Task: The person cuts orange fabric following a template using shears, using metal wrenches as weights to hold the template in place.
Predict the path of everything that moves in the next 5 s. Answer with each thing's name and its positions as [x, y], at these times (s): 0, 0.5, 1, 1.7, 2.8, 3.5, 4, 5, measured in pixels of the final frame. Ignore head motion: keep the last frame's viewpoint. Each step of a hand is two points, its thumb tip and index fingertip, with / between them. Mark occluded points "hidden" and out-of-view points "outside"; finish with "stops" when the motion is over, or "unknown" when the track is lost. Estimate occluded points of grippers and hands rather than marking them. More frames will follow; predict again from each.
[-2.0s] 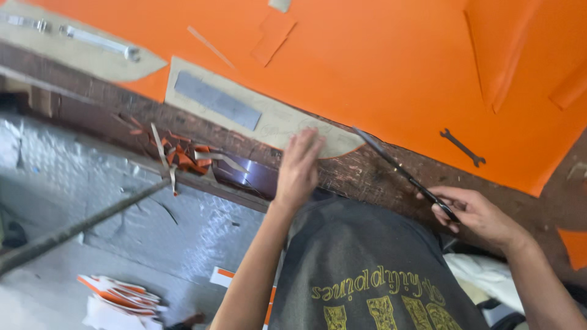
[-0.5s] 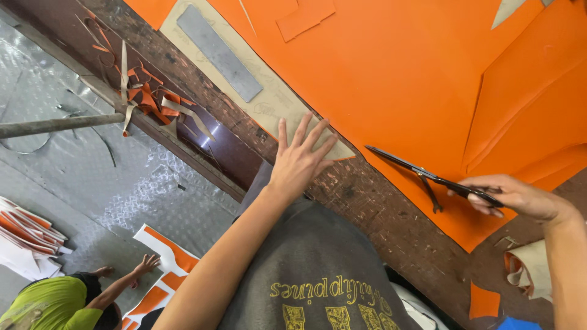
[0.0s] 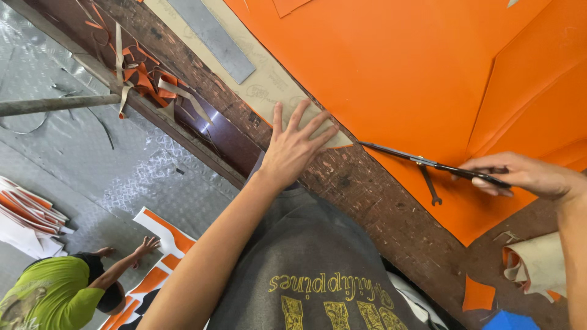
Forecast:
black shears: [429, 163] [435, 144] [431, 138] [436, 136] [436, 134] [428, 138] [425, 142] [404, 186]
left hand: [326, 150]/[337, 125] [323, 146]/[341, 128] [317, 147]/[343, 131] [321, 147]/[344, 132] [323, 149]/[347, 132] [325, 150]/[348, 132] [328, 148]/[347, 132] [303, 129]/[294, 102]
right hand: [477, 180]/[461, 175] [474, 149]/[472, 148] [476, 138]/[468, 135] [488, 136]/[473, 132] [490, 132]/[473, 130] [480, 139]/[462, 138] [468, 145]/[453, 140] [451, 201]/[431, 194]

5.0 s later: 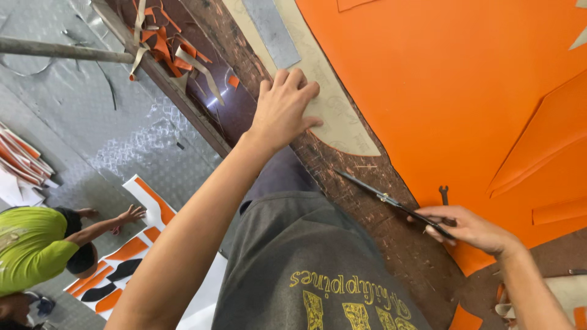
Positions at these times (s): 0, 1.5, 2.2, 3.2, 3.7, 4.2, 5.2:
black shears: [393, 202] [393, 181] [392, 178] [387, 176] [380, 173] [368, 177] [344, 175]
left hand: [316, 123]/[314, 93] [311, 130]/[317, 83] [312, 132]/[317, 82] [312, 129]/[317, 82] [313, 130]/[317, 81] [311, 122]/[319, 81] [306, 107]/[318, 84]
right hand: [435, 225]/[415, 214] [436, 204]/[412, 195] [431, 199]/[414, 189] [429, 199]/[412, 189] [416, 202]/[403, 188] [398, 207]/[386, 198] [370, 210]/[357, 197]

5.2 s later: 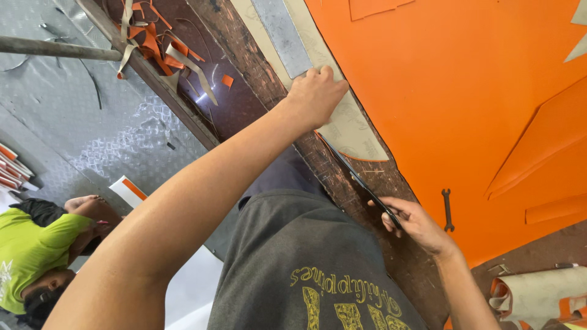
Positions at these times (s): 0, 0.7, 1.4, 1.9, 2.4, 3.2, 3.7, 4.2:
black shears: [360, 181] [346, 168] [338, 167] [344, 173] [339, 178] [455, 149] [450, 144] [450, 144]
flat rectangular metal plate: [282, 30] [282, 30] [282, 30] [282, 30] [282, 30] [282, 30] [222, 15] outside
long curved beige template with orange reverse: [316, 62] [316, 62] [316, 62] [316, 62] [316, 62] [316, 62] [316, 62] [246, 75]
left hand: [324, 115]/[336, 91] [331, 100]/[340, 94] [331, 106]/[337, 101] [332, 106]/[338, 104] [331, 103]/[338, 101] [239, 74]/[255, 44] [220, 10]/[238, 5] outside
right hand: [386, 215]/[372, 202] [367, 203]/[354, 192] [353, 201]/[343, 189] [351, 197]/[341, 187] [347, 200]/[336, 187] [421, 191]/[438, 177] [322, 129]/[350, 115] [302, 169]/[328, 167]

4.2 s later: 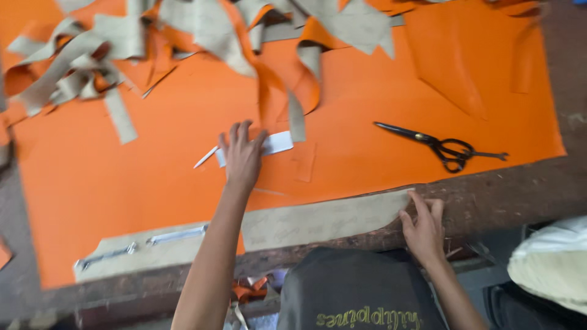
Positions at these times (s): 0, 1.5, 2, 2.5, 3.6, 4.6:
black shears: [429, 141] [429, 141] [429, 141] [429, 141] [429, 141] [433, 93]
flat rectangular metal plate: [257, 148] [265, 113] stops
long curved beige template with orange reverse: [321, 221] [292, 162] [292, 162] [292, 162] [292, 162] [310, 89]
white marking stick: [205, 158] [205, 158] [205, 158] [282, 206] [408, 141] [386, 129]
left hand: [260, 153]/[266, 138] [320, 229]/[320, 215] [209, 182]/[202, 166] [252, 219]/[258, 213] [242, 233]/[240, 226] [300, 120]/[291, 109]
right hand: [403, 214]/[412, 194] [499, 94]/[502, 87] [392, 142]/[385, 134] [280, 230]/[278, 220] [421, 137]/[425, 122] [490, 126]/[490, 99]

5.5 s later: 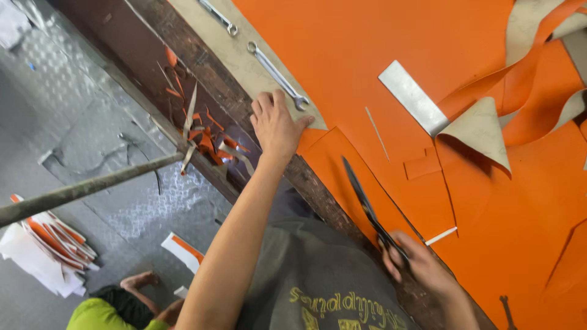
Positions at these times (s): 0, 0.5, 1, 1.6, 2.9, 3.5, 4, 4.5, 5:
black shears: [374, 220] [350, 184] [344, 179] [346, 175] [365, 190] [344, 168] [344, 166] [345, 158] [340, 148]
left hand: [309, 122]/[281, 96] [307, 123]/[280, 95] [308, 124]/[282, 99] [308, 126]/[283, 94] [319, 144]/[284, 105] stops
right hand: [395, 252]/[385, 249] [373, 216]/[362, 214] [367, 212]/[358, 208] [366, 210]/[357, 205] [387, 221]/[380, 214] [373, 205]/[362, 202] [373, 204]/[363, 200] [373, 202]/[365, 196] [371, 190]/[365, 184]

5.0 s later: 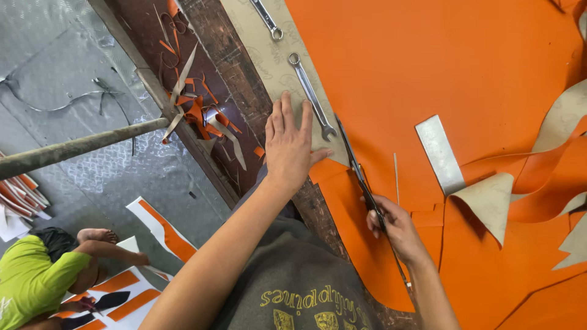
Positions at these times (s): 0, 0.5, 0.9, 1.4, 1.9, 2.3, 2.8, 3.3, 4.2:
black shears: [360, 179] [360, 166] [355, 156] [353, 140] [352, 139] [346, 129] [341, 126] [336, 107] [331, 90]
left hand: [330, 155]/[305, 104] [333, 155]/[306, 105] [331, 157]/[305, 108] [331, 150]/[306, 105] [309, 140]/[311, 106] [307, 144]/[311, 109] [308, 147]/[309, 113] [309, 146]/[313, 116] [277, 76]/[241, 16]
right hand: [370, 214]/[363, 202] [374, 203]/[365, 192] [370, 192]/[360, 183] [368, 176]/[360, 169] [368, 171]/[359, 167] [361, 161]/[353, 155] [358, 151]/[350, 144] [354, 140]/[344, 136] [346, 124]/[338, 120]

